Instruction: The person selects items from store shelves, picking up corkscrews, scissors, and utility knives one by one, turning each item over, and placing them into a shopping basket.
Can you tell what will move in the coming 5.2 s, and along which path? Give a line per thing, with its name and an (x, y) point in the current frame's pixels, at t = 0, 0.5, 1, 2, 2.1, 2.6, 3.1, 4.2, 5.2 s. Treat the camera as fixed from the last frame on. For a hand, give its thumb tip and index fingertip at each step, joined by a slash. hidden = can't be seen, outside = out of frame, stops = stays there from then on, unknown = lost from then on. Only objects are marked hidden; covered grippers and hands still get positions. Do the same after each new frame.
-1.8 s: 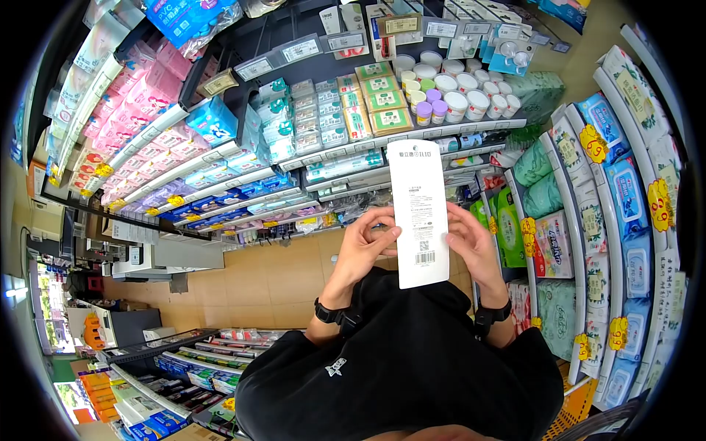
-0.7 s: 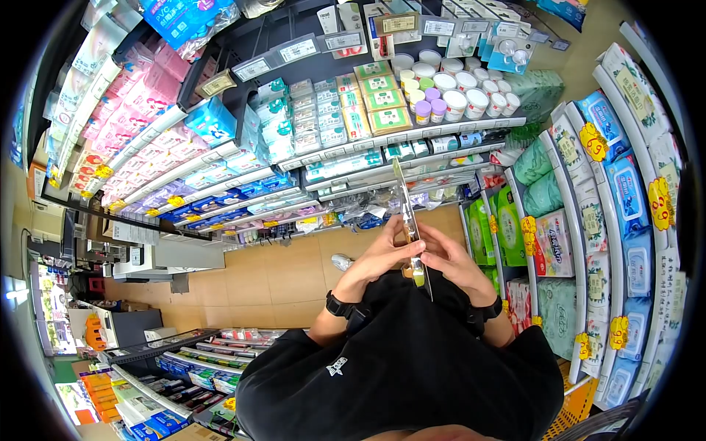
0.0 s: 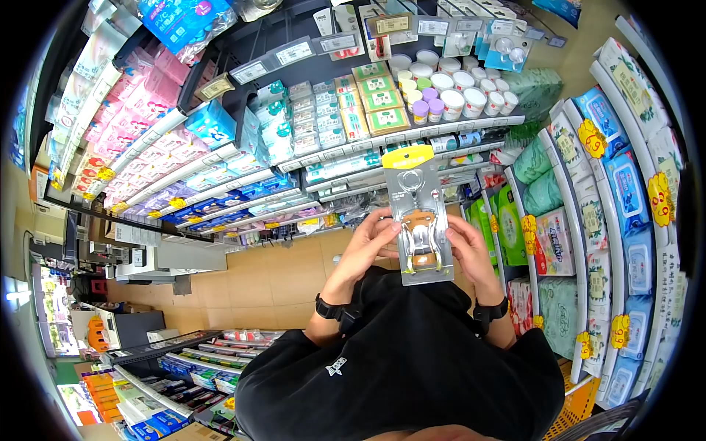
packaged orange wing corkscrew: (418, 216) (422, 223) (412, 237) (483, 364) (488, 379) (511, 416) (537, 432) (568, 435) (553, 421)
left hand: (396, 225)/(397, 212) (404, 241)/(402, 221) (389, 260)/(388, 234) (456, 379)/(465, 356) (460, 392)/(470, 370) (491, 429)/(502, 407) (526, 435)/(537, 419) outside/(577, 425) (545, 421)/(561, 413)
right hand: (448, 232)/(439, 218) (451, 239)/(443, 226) (448, 242)/(436, 230) (502, 376)/(505, 356) (505, 390)/(509, 372) (518, 422)/(524, 409) (534, 440)/(535, 435) outside/(564, 435) outside

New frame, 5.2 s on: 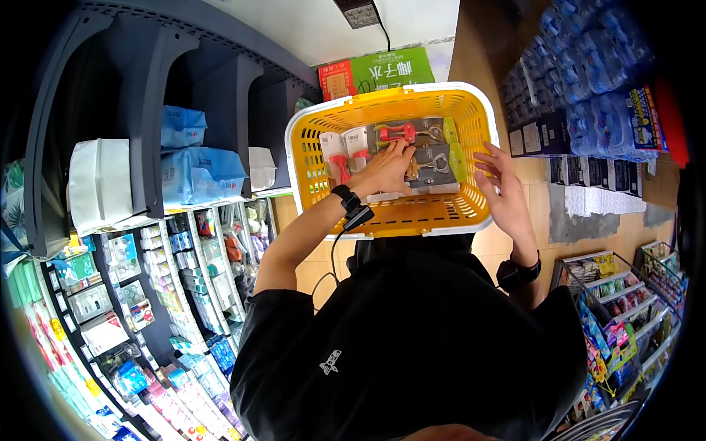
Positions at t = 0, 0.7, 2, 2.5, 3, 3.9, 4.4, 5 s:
packaged orange wing corkscrew: (420, 166) (422, 172) (398, 174) (398, 174) (398, 174) hidden hidden hidden
left hand: (407, 190)/(412, 148) (411, 193)/(419, 156) (311, 185)/(318, 172) (273, 265)/(270, 246) (250, 368)/(245, 358) (257, 400)/(252, 394) (214, 381)/(211, 375) (194, 359)/(193, 354)
right hand: (480, 174)/(487, 146) (473, 173)/(477, 148) (398, 178)/(387, 163) (338, 238)/(322, 223) (267, 344)/(258, 335) (251, 384)/(248, 382) (202, 363)/(201, 362) (181, 335)/(182, 334)

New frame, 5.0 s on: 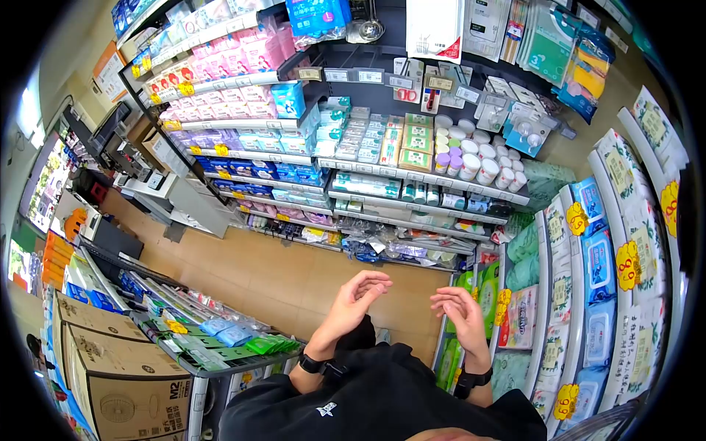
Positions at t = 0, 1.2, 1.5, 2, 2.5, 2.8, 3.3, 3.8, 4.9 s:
red scissors on white card: (407, 83) (407, 83) (407, 83) (408, 84) (408, 84) (409, 91) (403, 101) (402, 103) (420, 170)
left hand: (382, 288)/(387, 278) (386, 103)/(381, 98) (399, 95)/(389, 85) (402, 90)/(392, 79) (393, 89)/(393, 87) (391, 95)/(392, 93) (388, 105)/(388, 104) (385, 110)/(387, 109) (399, 177)/(401, 175)
right hand: (446, 304)/(440, 291) (408, 126)/(414, 113) (408, 108)/(419, 98) (410, 101)/(421, 87) (412, 107)/(422, 92) (413, 111)/(422, 98) (414, 124)/(418, 109) (416, 129)/(417, 114) (439, 202)/(442, 183)

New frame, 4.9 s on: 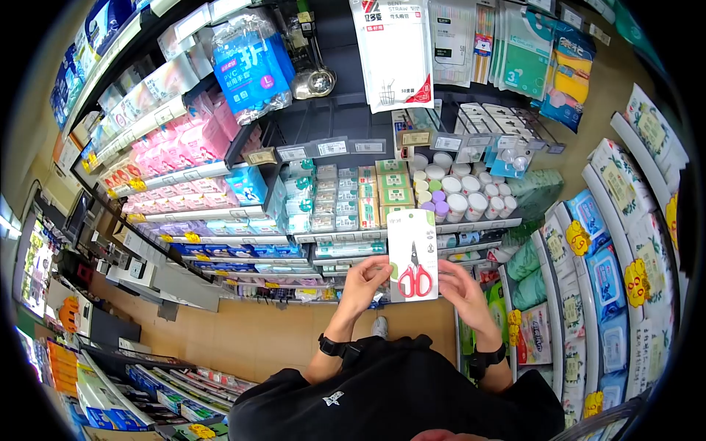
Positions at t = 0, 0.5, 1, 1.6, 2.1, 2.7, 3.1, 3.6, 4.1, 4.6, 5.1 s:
red scissors on white card: (413, 256) (425, 337) (417, 368) (392, 381) (403, 378) (416, 373) (420, 370) (420, 376) (419, 387) (426, 396) (438, 390)
left hand: (390, 267)/(392, 260) (398, 341)/(400, 331) (403, 375)/(404, 348) (402, 391)/(400, 362) (386, 377)/(390, 360) (392, 372)/(392, 360) (392, 367)/(395, 357) (390, 373)/(393, 362) (397, 391)/(397, 376) (426, 405)/(429, 375) (427, 396)/(421, 380)
right hand: (441, 289)/(440, 264) (448, 364)/(450, 339) (418, 395)/(434, 362) (391, 408)/(404, 378) (424, 389)/(426, 374) (438, 381)/(438, 368) (441, 380)/(443, 366) (441, 384)/(444, 371) (440, 389)/(444, 375) (425, 398)/(424, 380) (451, 395)/(448, 385)

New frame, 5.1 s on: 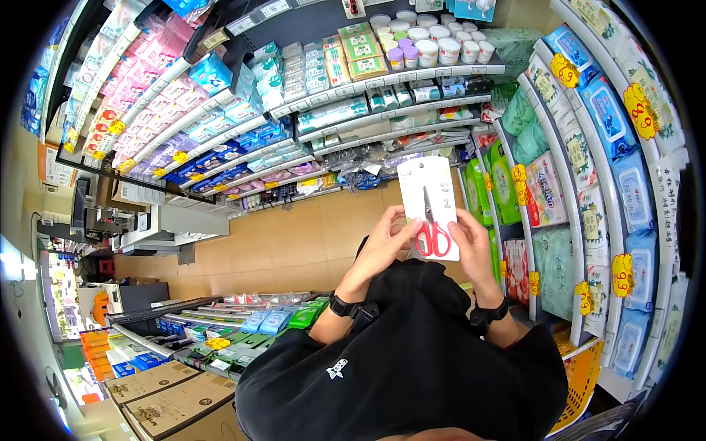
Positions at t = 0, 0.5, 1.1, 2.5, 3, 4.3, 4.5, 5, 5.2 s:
red scissors on white card: (429, 209) (426, 220) (427, 271) (508, 427) (529, 434) (565, 364) (564, 362) (561, 356) (559, 355)
left hand: (420, 224)/(414, 212) (402, 226)/(406, 220) (402, 273)/(407, 264) (497, 416)/(504, 406) (525, 421)/(531, 413) (586, 391)/(590, 383) stops
right hand: (450, 224)/(445, 213) (451, 231)/(445, 222) (452, 276)/(442, 264) (499, 428)/(504, 419) (516, 438)/(522, 431) (559, 371)/(561, 364) (561, 369)/(561, 362) (555, 362)/(558, 361) (553, 362)/(555, 361)

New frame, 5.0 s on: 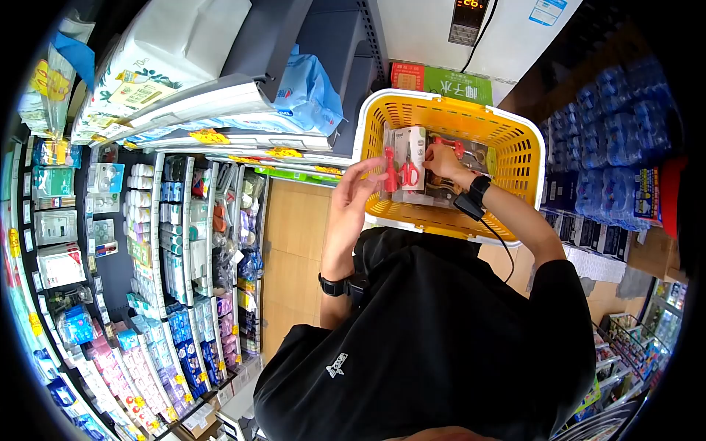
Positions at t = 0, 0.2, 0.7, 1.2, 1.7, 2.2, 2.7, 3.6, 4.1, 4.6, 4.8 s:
red scissors on white card: (409, 159) (410, 160) (410, 160) (408, 162) (407, 161) (405, 161) (331, 192) hidden hidden hidden hidden
left hand: (372, 176)/(378, 161) (370, 177)/(377, 162) (367, 179)/(375, 165) (350, 186)/(359, 172) (359, 185)/(364, 168) (345, 190)/(351, 175) (264, 248)/(266, 230) (186, 340)/(184, 329) (176, 336)/(174, 327) (144, 311)/(142, 303) (136, 297)/(136, 291)
right hand: (423, 164)/(427, 159) (424, 166)/(429, 161) (425, 160)/(432, 156) (425, 169)/(421, 164) (424, 171)/(418, 165) (421, 177)/(419, 171) (321, 242)/(304, 226) (180, 320)/(176, 312) (159, 310)/(157, 302) (131, 281)/(130, 278) (125, 267)/(126, 266)

